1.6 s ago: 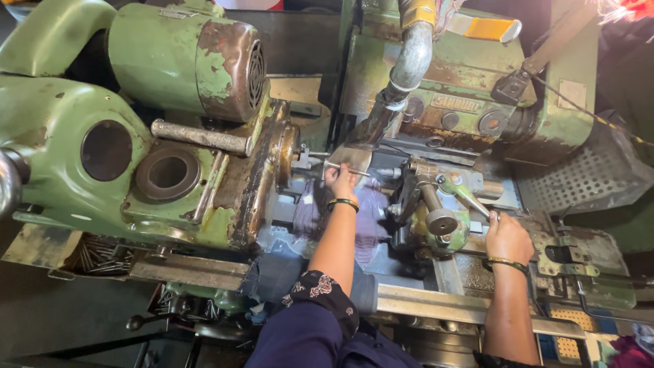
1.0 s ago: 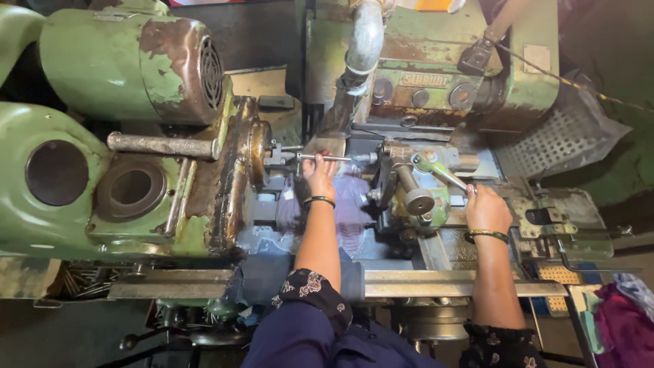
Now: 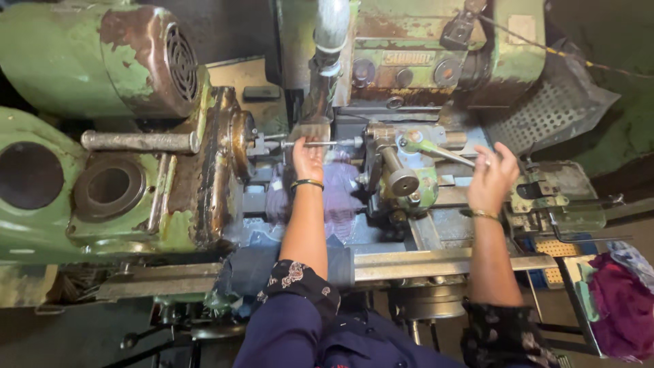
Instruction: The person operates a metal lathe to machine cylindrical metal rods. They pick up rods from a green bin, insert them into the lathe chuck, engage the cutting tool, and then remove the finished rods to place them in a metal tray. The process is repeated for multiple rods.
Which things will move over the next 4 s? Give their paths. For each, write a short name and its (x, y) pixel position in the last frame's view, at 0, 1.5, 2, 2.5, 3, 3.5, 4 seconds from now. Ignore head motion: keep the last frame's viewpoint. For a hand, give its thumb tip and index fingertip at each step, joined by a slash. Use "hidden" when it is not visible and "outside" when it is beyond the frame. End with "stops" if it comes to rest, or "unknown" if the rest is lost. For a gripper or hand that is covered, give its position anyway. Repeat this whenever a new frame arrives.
left hand: (299, 127)/(304, 126) outside outside outside outside outside outside
right hand: (479, 157)/(477, 149) (396, 331)/(402, 322) outside/(413, 364) outside outside outside outside

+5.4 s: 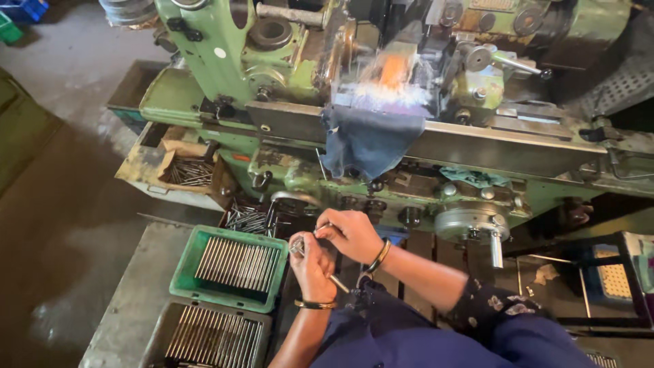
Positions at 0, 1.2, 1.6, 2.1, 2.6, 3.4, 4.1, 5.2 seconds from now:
steel rod with drive dog: (321, 268) (308, 271) (312, 289) (362, 275) (348, 267) (299, 218) (303, 203) (402, 69)
left hand: (307, 235)/(309, 239) (284, 260)/(290, 261) (300, 282)/(297, 276) (366, 272)/(357, 270) (352, 265)/(346, 261) (293, 210)/(294, 202) (298, 191)/(300, 187) (399, 40)/(402, 47)
right hand: (317, 233)/(323, 227) (397, 259)/(404, 258) (485, 321)/(494, 325) (474, 279)/(479, 280) (489, 294)/(495, 296) (444, 262)/(448, 266) (452, 194)/(451, 189) (525, 68)/(529, 69)

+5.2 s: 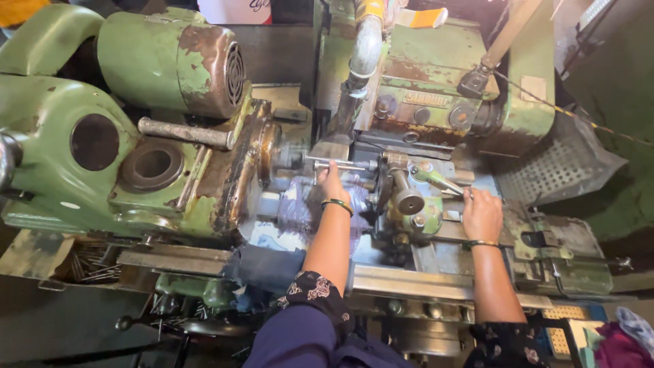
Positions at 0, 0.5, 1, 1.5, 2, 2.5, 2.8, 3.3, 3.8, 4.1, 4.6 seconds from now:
steel rod: (342, 160) (342, 160) (342, 160) (342, 160) (337, 160) (334, 179) (329, 180) (326, 178) (328, 179) (329, 180) (334, 176)
tailstock lever with black knob: (442, 182) (442, 182) (443, 183) (443, 182) (443, 182) (442, 184) (442, 183) (443, 182) (440, 186) (441, 186) (456, 190)
left hand: (329, 148)/(333, 154) (334, 149)/(336, 156) (333, 148)/(333, 154) (331, 149)/(330, 155) (324, 139)/(326, 146) (323, 146)/(324, 152) (319, 146)/(321, 149) (319, 146)/(318, 151) (319, 149)/(322, 148) stops
right hand: (464, 187)/(467, 186) (465, 192)/(468, 188) (466, 193)/(467, 189) (466, 194)/(467, 189) (466, 194)/(468, 192) (466, 197)/(470, 203) (467, 197)/(471, 205) (467, 196)/(471, 205) (460, 203)/(466, 211) (464, 201)/(469, 208) (506, 241)/(497, 232)

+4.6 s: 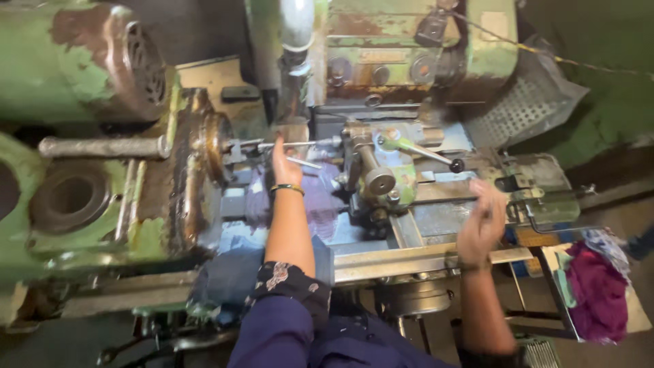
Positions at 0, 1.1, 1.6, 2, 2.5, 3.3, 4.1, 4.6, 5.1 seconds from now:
steel rod: (296, 160) (178, 338) outside outside outside outside outside outside outside
small metal snap gauge: hidden hidden (290, 352) outside outside outside outside outside (344, 329)
small metal drive dog clamp: hidden (147, 308) outside hidden hidden hidden hidden hidden outside
left hand: (276, 127)/(280, 127) (133, 319)/(136, 321) outside/(157, 362) outside outside outside outside outside outside
right hand: (482, 202)/(473, 193) (334, 294)/(340, 268) (291, 357)/(293, 339) outside outside outside outside outside (335, 313)/(334, 308)

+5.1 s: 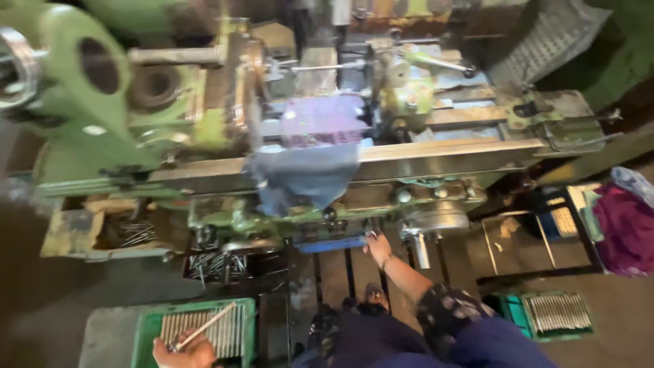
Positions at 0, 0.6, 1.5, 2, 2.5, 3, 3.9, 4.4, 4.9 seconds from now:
steel rod: (204, 326) (252, 282) (308, 248) (312, 259) (304, 261) (300, 250) (222, 332) hidden hidden
small metal drive dog clamp: (175, 347) (221, 287) (308, 245) (312, 258) (304, 260) (299, 248) (334, 243) (307, 251) (307, 263)
left hand: (147, 341)/(166, 337) (218, 272)/(216, 278) (318, 230)/(313, 237) (328, 241)/(312, 251) (319, 243)/(307, 255) (311, 238)/(301, 243) (223, 315)/(218, 308) outside outside
right hand: (361, 223)/(360, 221) (468, 191)/(477, 175) (346, 216)/(339, 225) (330, 236)/(327, 249) (328, 237)/(325, 252) (320, 237)/(322, 246) (345, 238)/(342, 246) (315, 245)/(316, 254) (321, 261)/(319, 264)

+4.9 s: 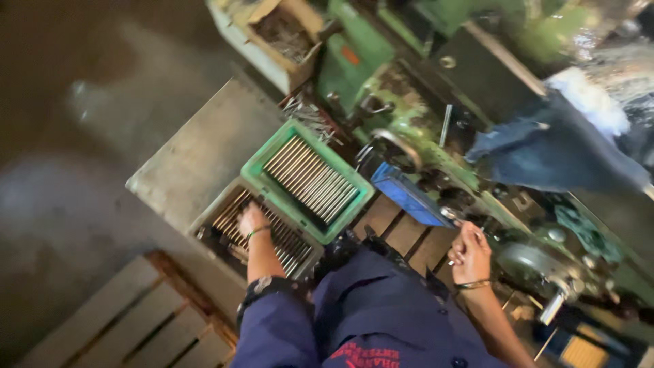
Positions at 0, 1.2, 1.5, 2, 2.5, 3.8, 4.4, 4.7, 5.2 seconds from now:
steel rod: (248, 213) (464, 229) (468, 230) (517, 252) (485, 242) (494, 225) (383, 213) (389, 214) (467, 227)
small metal drive dog clamp: (451, 216) (470, 228) (473, 229) (513, 252) (510, 233) (514, 206) (371, 195) (376, 197) (477, 196)
left hand: (257, 205)/(252, 195) (469, 201)/(477, 230) (471, 204)/(477, 233) (535, 251)/(520, 249) (498, 194)/(503, 230) (529, 210)/(519, 210) (380, 179)/(384, 191) (381, 181)/(385, 194) (487, 197)/(484, 197)
right hand: (468, 226)/(462, 226) (480, 248)/(480, 240) (484, 251)/(483, 241) (523, 269)/(503, 276) (534, 261)/(546, 255) (552, 224)/(557, 228) (605, 252)/(602, 256) (616, 249)/(615, 250) (522, 225)/(515, 218)

